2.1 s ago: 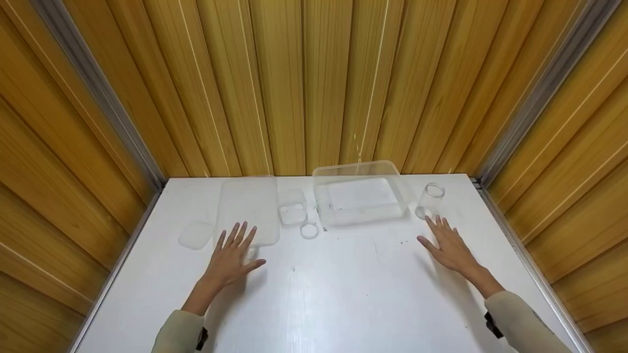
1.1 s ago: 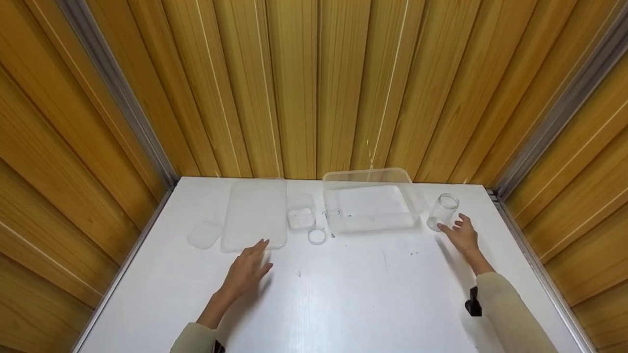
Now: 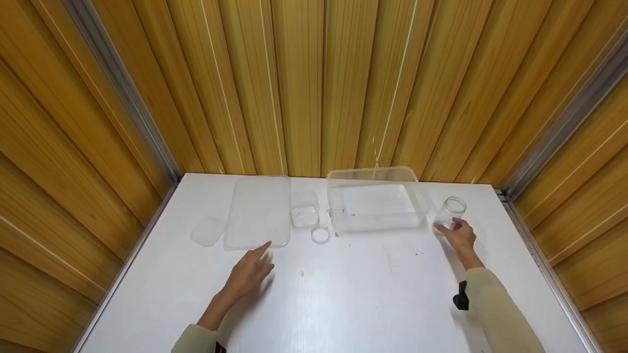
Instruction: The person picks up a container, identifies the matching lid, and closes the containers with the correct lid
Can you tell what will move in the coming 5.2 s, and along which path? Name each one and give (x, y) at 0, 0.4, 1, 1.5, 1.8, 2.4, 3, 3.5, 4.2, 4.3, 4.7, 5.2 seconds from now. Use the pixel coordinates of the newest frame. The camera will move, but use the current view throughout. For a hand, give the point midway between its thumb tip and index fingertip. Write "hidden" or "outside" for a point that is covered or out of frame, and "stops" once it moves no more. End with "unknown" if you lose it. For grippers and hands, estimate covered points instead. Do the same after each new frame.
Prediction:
clear cylindrical jar: (449, 216) (452, 224) (421, 237) (373, 256) (359, 265) stops
small round translucent lid: (321, 234) (321, 234) (321, 234) (321, 234) (321, 234) (321, 234) (321, 234) (321, 235) (317, 246) (319, 249) (332, 256) (350, 257)
right hand: (451, 226) (454, 234) (421, 248) (373, 264) (361, 275) (361, 280) stops

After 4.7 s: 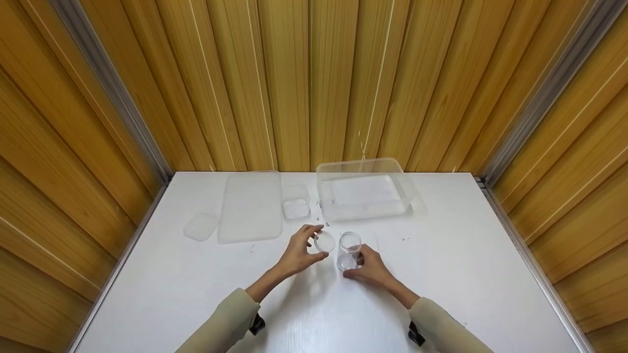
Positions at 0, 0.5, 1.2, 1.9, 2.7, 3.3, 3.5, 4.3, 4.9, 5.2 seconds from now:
small round translucent lid: (324, 241) (340, 242) (346, 238) (351, 240) stops
left hand: (331, 244) (343, 245) (354, 240) (359, 243) stops

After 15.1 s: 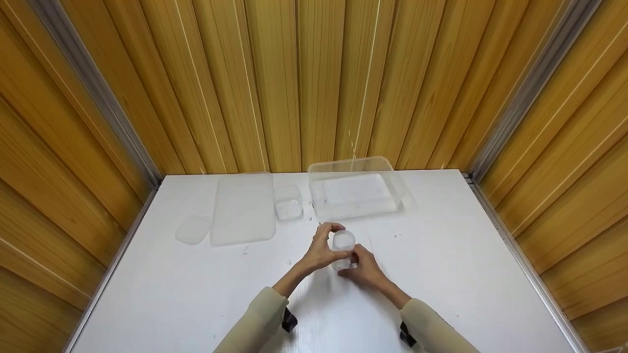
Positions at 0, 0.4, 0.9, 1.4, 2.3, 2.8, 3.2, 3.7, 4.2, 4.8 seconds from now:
clear cylindrical jar: (342, 252) (342, 252) (342, 252) (342, 252) (342, 252) (342, 252) (354, 248) (419, 215) (463, 211) (460, 214)
small round translucent lid: (343, 239) (344, 239) (344, 240) (344, 239) (344, 240) (343, 241) (355, 236) (425, 203) (473, 200) (467, 203)
left hand: (353, 244) (352, 245) (353, 245) (353, 245) (352, 246) (348, 245) (336, 246) (309, 252) (299, 258) (301, 255)
right hand: (346, 266) (346, 266) (346, 265) (346, 265) (345, 265) (346, 265) (359, 261) (422, 229) (461, 224) (463, 228)

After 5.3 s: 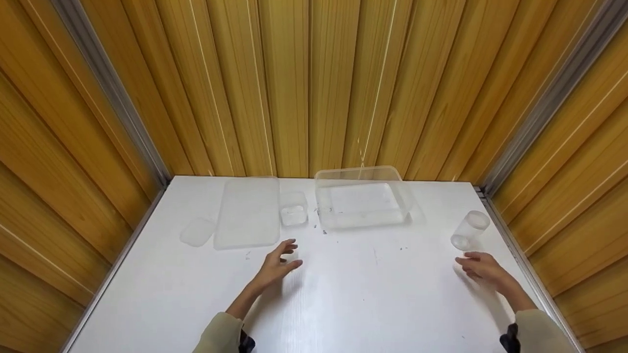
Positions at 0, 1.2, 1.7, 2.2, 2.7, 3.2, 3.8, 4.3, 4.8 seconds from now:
large clear rectangular plastic container: (361, 199) (364, 197) (363, 198) (365, 212) (367, 221) (366, 232) (355, 254) (346, 261) (346, 260)
left hand: (305, 253) (331, 213) (331, 215) (328, 220) (326, 224) (324, 235) (309, 259) (296, 267) (283, 256)

